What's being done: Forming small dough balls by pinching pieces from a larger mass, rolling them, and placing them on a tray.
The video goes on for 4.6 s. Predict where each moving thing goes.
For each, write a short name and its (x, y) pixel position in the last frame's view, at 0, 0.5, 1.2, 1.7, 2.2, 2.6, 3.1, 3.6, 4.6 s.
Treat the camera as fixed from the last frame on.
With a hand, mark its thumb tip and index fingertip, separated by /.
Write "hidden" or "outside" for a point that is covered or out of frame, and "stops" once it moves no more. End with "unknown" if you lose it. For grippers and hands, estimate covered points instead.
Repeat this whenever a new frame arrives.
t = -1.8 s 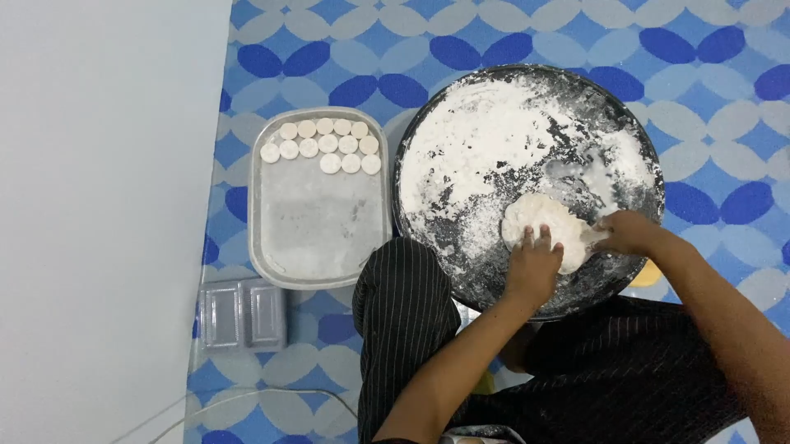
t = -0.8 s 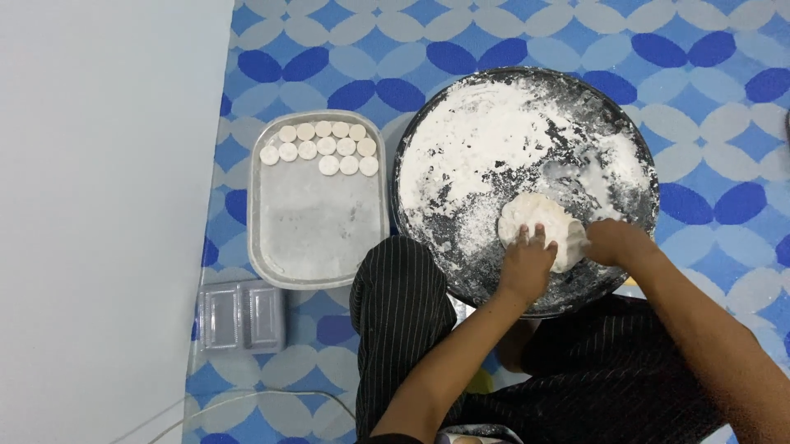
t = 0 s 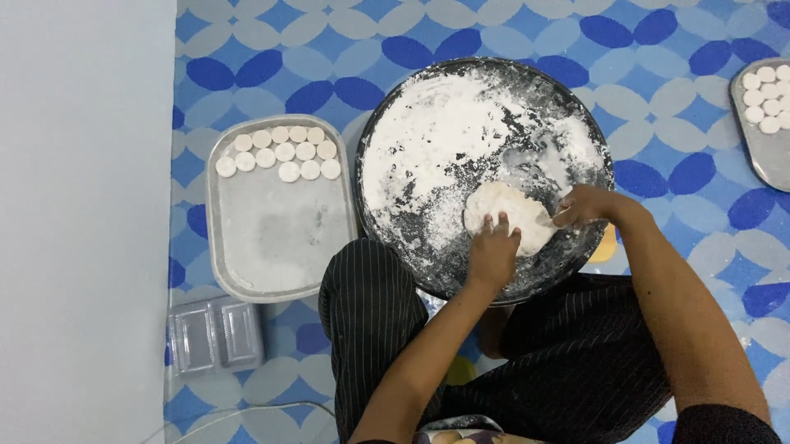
small white dough piece: hidden (500, 191) (478, 194) (467, 192) (462, 199) (462, 203) (460, 200) (455, 195) (453, 200)
clear flour-dusted plastic film: (546, 221) (497, 209) (489, 207) (480, 204) (479, 208) (479, 208) (478, 210) (480, 205) (479, 222)
left hand: (509, 245)/(516, 231) (480, 205)/(478, 199) (468, 195)/(462, 188) (454, 197)/(453, 188) (467, 212)/(458, 192) (463, 213)/(463, 194) (461, 210)/(455, 193) (449, 200)/(443, 189) (459, 210)/(453, 196)
right hand: (554, 223)/(563, 221) (517, 208)/(504, 187) (492, 207)/(492, 192) (484, 204)/(486, 188) (477, 207)/(477, 190) (480, 213)/(474, 190) (475, 208)/(472, 194) (480, 200)/(477, 186) (466, 211)/(466, 193)

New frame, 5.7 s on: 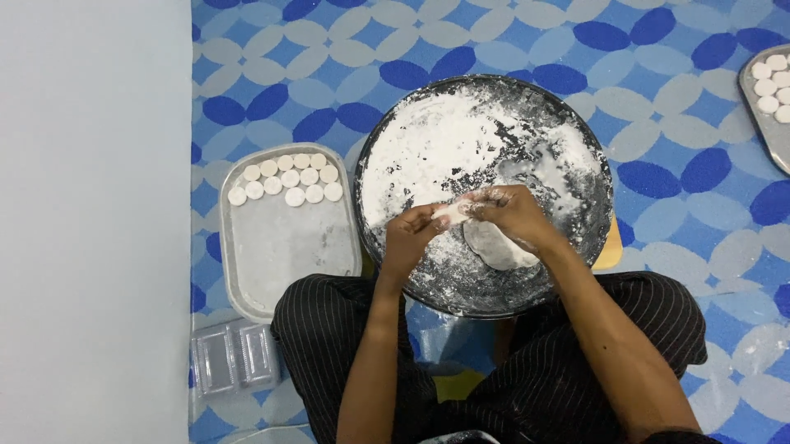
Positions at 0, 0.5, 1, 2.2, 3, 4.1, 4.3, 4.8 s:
small white dough piece: (452, 213) (448, 220) (427, 220) (449, 206) (447, 217) (439, 211) stops
clear flour-dusted plastic film: (473, 215) (477, 219) (513, 207) (467, 209) (461, 221) (459, 214) (460, 211) (487, 239)
left hand: (447, 219)/(442, 208) (455, 227)/(450, 218) (437, 222)/(433, 215) (447, 214)/(437, 198) (441, 214)/(439, 210) (436, 212)/(429, 206) (435, 213)/(433, 206) (427, 209)/(430, 210)
right hand: (475, 215)/(470, 200) (472, 227)/(468, 212) (494, 198)/(491, 193) (467, 216)/(464, 200) (458, 231)/(452, 223) (447, 225)/(447, 205) (456, 218)/(452, 203) (466, 214)/(463, 208)

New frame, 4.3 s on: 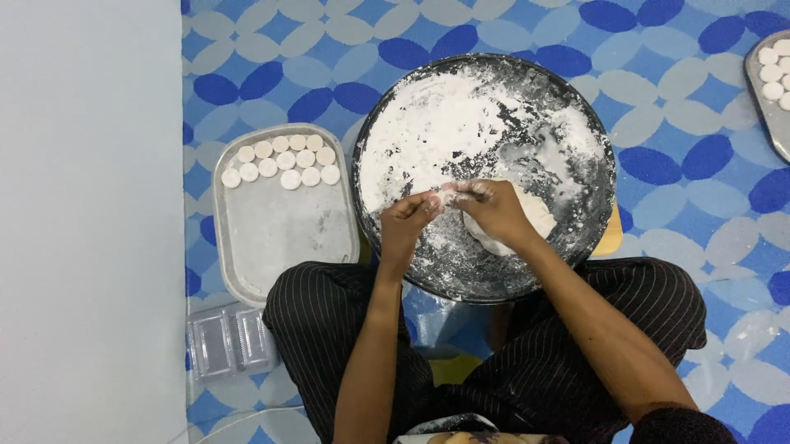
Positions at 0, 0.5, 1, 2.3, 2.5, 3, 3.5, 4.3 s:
clear flour-dusted plastic film: (462, 199) (489, 227) (488, 228) (490, 224) (489, 224) (490, 227) (473, 221) (462, 209)

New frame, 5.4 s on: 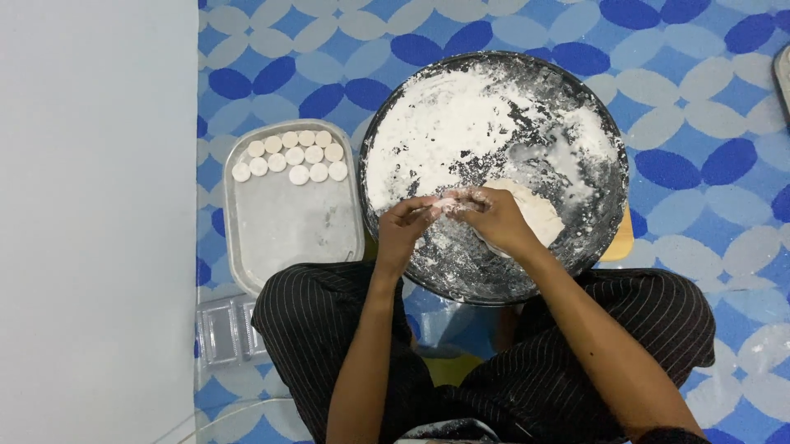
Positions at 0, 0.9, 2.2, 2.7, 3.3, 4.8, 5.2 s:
clear flour-dusted plastic film: (462, 208) (463, 205) (460, 207) (456, 209) (480, 233) (451, 221) (453, 208)
right hand: (458, 217)/(453, 200) (461, 219)/(456, 206) (452, 225)/(450, 209) (445, 215)/(446, 201) (453, 209)/(453, 193) (444, 239)/(450, 215) (454, 225)/(442, 178)

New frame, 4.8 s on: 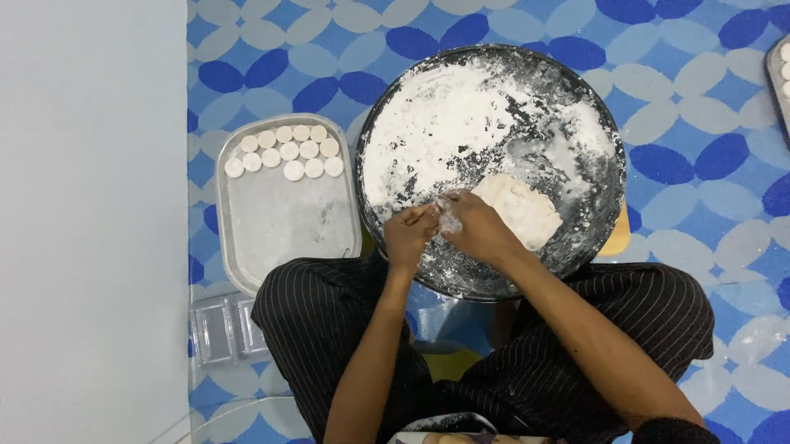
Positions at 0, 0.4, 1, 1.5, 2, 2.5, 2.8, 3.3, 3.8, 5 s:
small white dough piece: (442, 212) (441, 206) (444, 199) (445, 200) (444, 203) (440, 205) (447, 201) (448, 208) (450, 197) (453, 190)
clear flour-dusted plastic film: (449, 218) (452, 205) (462, 203) (465, 203) (460, 204) (455, 207) (464, 200) (463, 212) (487, 233) (468, 203)
left hand: (434, 212)/(429, 208) (441, 208)/(433, 200) (441, 206)/(437, 194) (442, 207)/(438, 194) (441, 209)/(435, 201) (432, 202)/(434, 204) (442, 210)/(438, 198) (458, 217)/(447, 202) (453, 208)/(444, 191) (438, 207)/(438, 185)
right hand: (443, 236)/(449, 213) (453, 222)/(441, 175) (456, 213)/(456, 197) (459, 212)/(457, 194) (452, 208)/(453, 196) (454, 219)/(451, 205) (454, 210)/(455, 192) (455, 213)/(454, 212) (461, 202)/(460, 192) (453, 209)/(460, 183)

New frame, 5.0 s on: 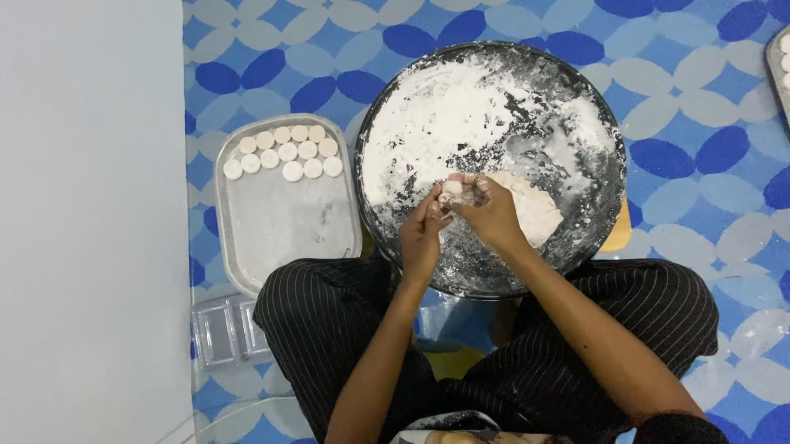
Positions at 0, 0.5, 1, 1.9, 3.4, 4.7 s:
small white dough piece: (452, 189) (450, 203) stops
clear flour-dusted plastic film: (467, 201) (469, 206) (468, 201) (496, 234) (491, 233) (483, 228)
left hand: (437, 206)/(436, 184) (448, 219)/(446, 183) (445, 211)/(439, 189) (461, 220)/(445, 192) (448, 213)/(442, 192) (454, 215)/(440, 197)
right hand: (452, 207)/(459, 181) (457, 217)/(459, 195) (456, 211)/(459, 189) (471, 201)/(469, 197) (455, 206)/(459, 191) (460, 208)/(465, 194)

